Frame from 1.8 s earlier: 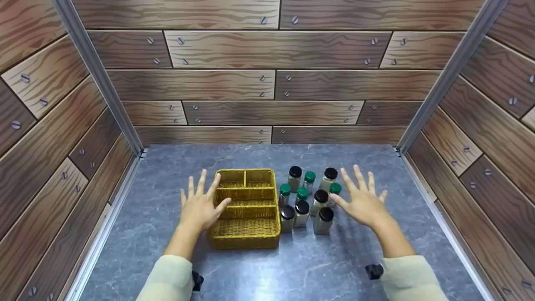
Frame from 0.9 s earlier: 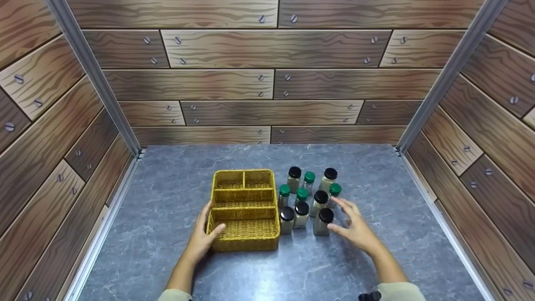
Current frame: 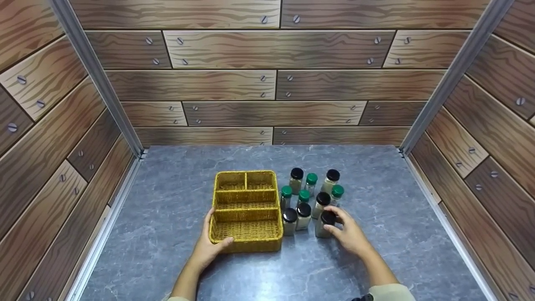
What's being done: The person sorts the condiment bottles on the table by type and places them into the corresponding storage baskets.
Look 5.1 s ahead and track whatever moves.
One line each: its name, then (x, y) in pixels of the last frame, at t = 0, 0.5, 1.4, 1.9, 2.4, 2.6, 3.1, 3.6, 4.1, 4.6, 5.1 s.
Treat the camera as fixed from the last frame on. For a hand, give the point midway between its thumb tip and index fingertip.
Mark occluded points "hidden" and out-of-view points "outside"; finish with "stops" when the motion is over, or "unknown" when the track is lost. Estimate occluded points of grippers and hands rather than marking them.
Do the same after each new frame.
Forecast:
black-capped spice jar with dark seasoning: (325, 225) (325, 225) (326, 212) (322, 205) (312, 203) (305, 204) (283, 210) (263, 214) (248, 219) (237, 222) (229, 225)
right hand: (331, 219) (332, 218) (332, 203) (327, 198) (317, 196) (309, 198) (286, 204) (267, 209) (253, 215) (241, 219) (234, 222)

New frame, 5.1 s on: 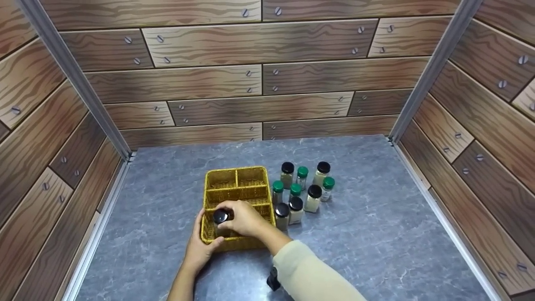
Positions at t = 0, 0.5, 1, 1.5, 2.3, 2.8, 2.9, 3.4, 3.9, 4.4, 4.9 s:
right hand: (226, 220) (222, 219) (222, 220) (229, 216) (242, 222) (266, 218) (269, 218) (280, 213) (286, 210) (293, 206) (298, 206)

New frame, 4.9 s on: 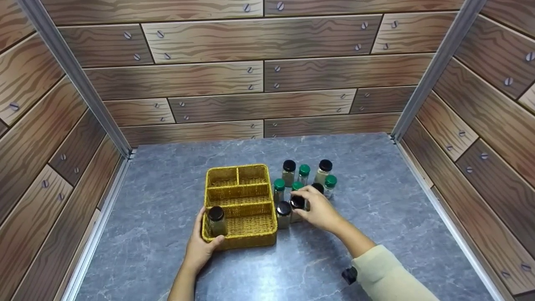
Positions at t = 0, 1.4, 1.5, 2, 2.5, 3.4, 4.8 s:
black-capped spice jar with white seasoning: (297, 209) (301, 206) (302, 204) (302, 194) (293, 190) (263, 191) (229, 194)
right hand: (299, 204) (304, 198) (305, 196) (305, 185) (295, 180) (266, 182) (232, 190)

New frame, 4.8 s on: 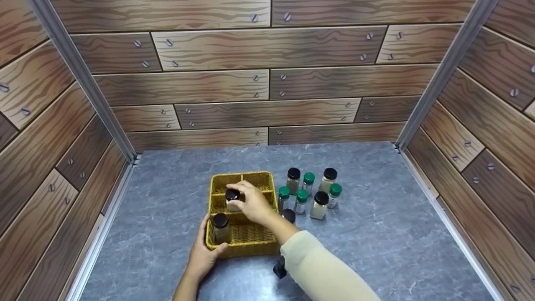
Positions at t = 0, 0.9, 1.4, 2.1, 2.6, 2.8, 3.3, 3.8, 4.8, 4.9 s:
right hand: (236, 197) (231, 202) (230, 203) (232, 203) (233, 201) (236, 202) (244, 201) (257, 206) (303, 207) (310, 203)

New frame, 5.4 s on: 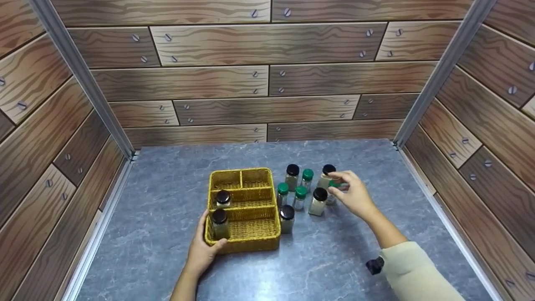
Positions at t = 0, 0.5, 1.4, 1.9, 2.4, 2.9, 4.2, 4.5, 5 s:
small green-capped shaker bottle: (332, 192) (332, 191) (333, 191) (337, 189) (339, 185) (335, 180) (280, 174) (269, 175) (256, 177)
right hand: (334, 185) (339, 183) (335, 188) (342, 184) (345, 177) (340, 171) (286, 168) (276, 167) (263, 171)

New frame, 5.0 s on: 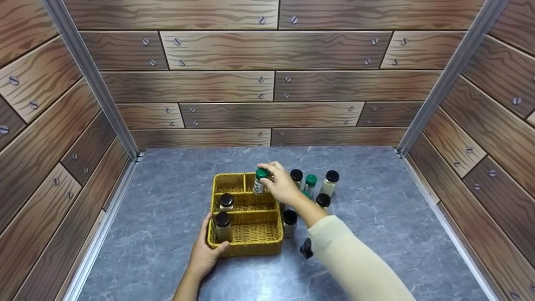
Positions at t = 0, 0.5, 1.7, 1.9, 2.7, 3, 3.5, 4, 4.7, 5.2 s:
small green-capped shaker bottle: (260, 181) (247, 178) (230, 184) (226, 183) stops
right hand: (267, 176) (254, 172) (236, 181) (233, 182) (230, 183) (233, 183) (241, 182) (254, 188) (306, 182) (331, 178)

